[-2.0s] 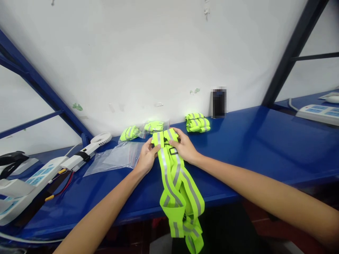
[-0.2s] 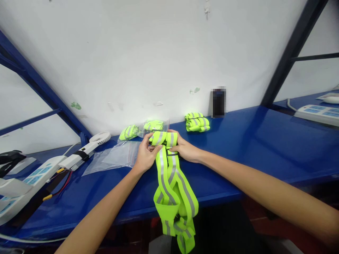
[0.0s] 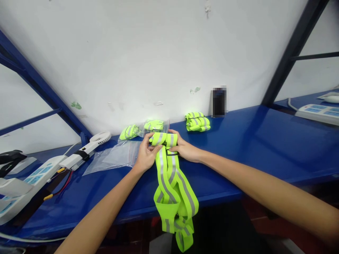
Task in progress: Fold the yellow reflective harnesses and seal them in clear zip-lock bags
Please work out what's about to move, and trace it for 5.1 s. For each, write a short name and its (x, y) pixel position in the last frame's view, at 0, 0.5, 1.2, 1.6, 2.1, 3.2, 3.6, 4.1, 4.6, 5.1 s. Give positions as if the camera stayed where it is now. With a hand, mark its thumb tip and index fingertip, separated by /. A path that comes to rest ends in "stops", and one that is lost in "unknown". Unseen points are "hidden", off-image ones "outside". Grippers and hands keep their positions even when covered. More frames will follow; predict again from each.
yellow reflective harness: (172, 181) (171, 181) (171, 180) (171, 180) (171, 181) (171, 181) (168, 181) (168, 182) (164, 178) (164, 174)
left hand: (164, 145)/(156, 135) (161, 143)/(154, 138) (161, 146)/(156, 136) (164, 143)/(162, 137) (166, 146)/(162, 139) (166, 145)/(166, 140) (169, 149)/(168, 141) (166, 145)/(168, 138) (159, 138)/(161, 137) (156, 136)/(160, 134)
right hand: (170, 150)/(167, 130) (166, 144)/(168, 132) (168, 140)/(167, 129) (167, 145)/(167, 132) (167, 150)/(168, 136) (169, 136)/(167, 131) (167, 139)/(164, 134) (169, 148)/(166, 138) (175, 140)/(174, 130) (167, 143)/(167, 140)

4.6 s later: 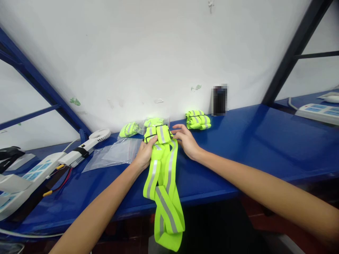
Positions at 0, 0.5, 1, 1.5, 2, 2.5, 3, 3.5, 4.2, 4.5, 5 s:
yellow reflective harness: (163, 175) (163, 172) (164, 174) (158, 170) (162, 163) (166, 158) (166, 159) (167, 155) (165, 150) (166, 149) (168, 139)
left hand: (158, 136)/(161, 135) (156, 134)/(159, 132) (161, 137)/(163, 135) (162, 142)/(156, 130) (161, 143)/(156, 131) (163, 142)/(161, 134) (164, 142)/(164, 138) (159, 136)/(167, 134) (159, 136)/(160, 134) (156, 137)/(156, 133) (168, 142)/(171, 140)
right hand: (175, 137)/(174, 128) (167, 140)/(167, 138) (171, 143)/(169, 132) (165, 143)/(163, 130) (168, 135)/(166, 134) (169, 136)/(167, 130) (169, 139)/(166, 133) (169, 141)/(167, 135) (169, 141)/(168, 126) (168, 141)/(170, 126) (172, 127)/(176, 121)

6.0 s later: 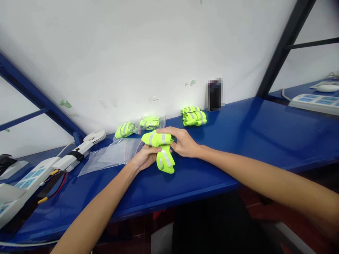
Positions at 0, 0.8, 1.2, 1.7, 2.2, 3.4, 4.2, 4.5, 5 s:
yellow reflective harness: (160, 145) (160, 139) (158, 135) (153, 132) (151, 135) (161, 137) (158, 139) (159, 137) (161, 137)
left hand: (163, 149)/(166, 139) (159, 145)/(148, 123) (157, 139)/(148, 125) (152, 135)/(144, 124) (155, 139)/(144, 125) (156, 141)/(156, 129) (157, 136)/(156, 131) stops
right hand: (170, 143)/(157, 131) (162, 144)/(162, 129) (161, 141)/(164, 122) (161, 146)/(165, 141) (166, 137)/(159, 142) (164, 144)/(163, 127) (163, 154)/(156, 131) (163, 150)/(158, 130) (162, 150)/(161, 130)

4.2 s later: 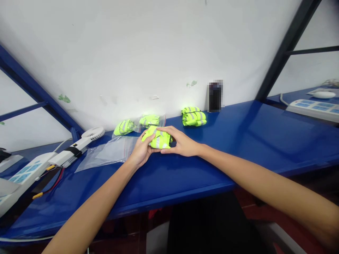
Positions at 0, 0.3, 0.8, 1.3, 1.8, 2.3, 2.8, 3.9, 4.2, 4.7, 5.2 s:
yellow reflective harness: (158, 138) (159, 136) (161, 136) (163, 131) (166, 134) (167, 136) (163, 143) (163, 143) (164, 141) (163, 143) (165, 140)
clear zip-lock bag: (112, 150) (112, 150) (112, 150) (112, 150) (112, 150) (112, 150) (112, 150) (112, 150) (112, 150) (113, 149) (133, 147)
left hand: (157, 135)/(155, 130) (156, 134)/(155, 128) (158, 135)/(155, 127) (161, 140)/(152, 124) (158, 141)/(158, 145) (161, 143)/(160, 144) (162, 143)/(161, 134) (161, 143)/(161, 133) (155, 139)/(160, 131) (143, 140)/(143, 137) (153, 136)/(143, 119)
right hand: (163, 153)/(156, 129) (163, 148)/(158, 128) (161, 148)/(161, 129) (163, 137)/(164, 125) (163, 141)/(163, 131) (167, 141)/(164, 131) (165, 146)/(161, 138) (162, 146)/(159, 135) (166, 139)/(162, 134) (164, 139)/(161, 139) (168, 139)/(166, 121)

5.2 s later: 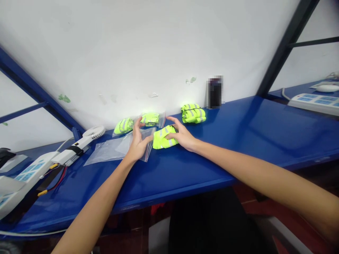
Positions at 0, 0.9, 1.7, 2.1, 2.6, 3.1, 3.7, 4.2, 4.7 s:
yellow reflective harness: (165, 138) (167, 131) (167, 133) (166, 131) (167, 132) (165, 133) (164, 135) (158, 139) (157, 143)
clear zip-lock bag: (132, 145) (143, 138) (141, 135) (141, 134) (142, 139) (142, 136) (143, 139) (141, 143) (143, 147)
left hand: (152, 134)/(142, 118) (155, 133)/(155, 140) (164, 146)/(162, 126) (162, 142)/(157, 123) (166, 143)/(157, 123) (168, 144)/(159, 124) (166, 142)/(165, 125) (162, 145)/(159, 127) (164, 147)/(164, 131)
right hand: (167, 137)/(165, 119) (170, 131)/(167, 121) (170, 131)/(167, 121) (170, 130)/(167, 119) (171, 128)/(170, 120) (170, 131)/(168, 122) (166, 135)/(160, 124) (168, 145)/(156, 132) (163, 144)/(157, 138)

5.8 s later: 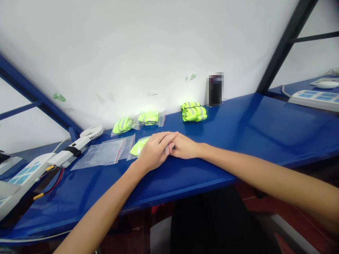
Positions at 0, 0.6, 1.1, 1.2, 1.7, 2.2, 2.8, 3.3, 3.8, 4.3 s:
yellow reflective harness: (142, 147) (148, 156) (151, 161) (155, 161) (169, 157) (171, 161) (171, 161) (170, 163) stops
clear zip-lock bag: (145, 147) (153, 152) (151, 158) (154, 159) (168, 156) (171, 160) (170, 158) (170, 160) stops
left hand: (171, 146)/(178, 134) (157, 135)/(162, 134) (160, 145)/(158, 149) (155, 139)/(155, 146) (160, 142)/(157, 140) (162, 141)/(159, 135) (159, 137)/(158, 140) (158, 137)/(158, 139) (161, 139)/(161, 141) (159, 137)/(158, 140)
right hand: (168, 149)/(165, 150) (169, 128)/(170, 141) (166, 141)/(163, 136) (167, 143)/(165, 140) (176, 136)/(170, 135) (165, 137)/(161, 134) (164, 136)/(163, 139) (163, 136)/(163, 139) (162, 138)/(162, 140) (166, 137)/(169, 142)

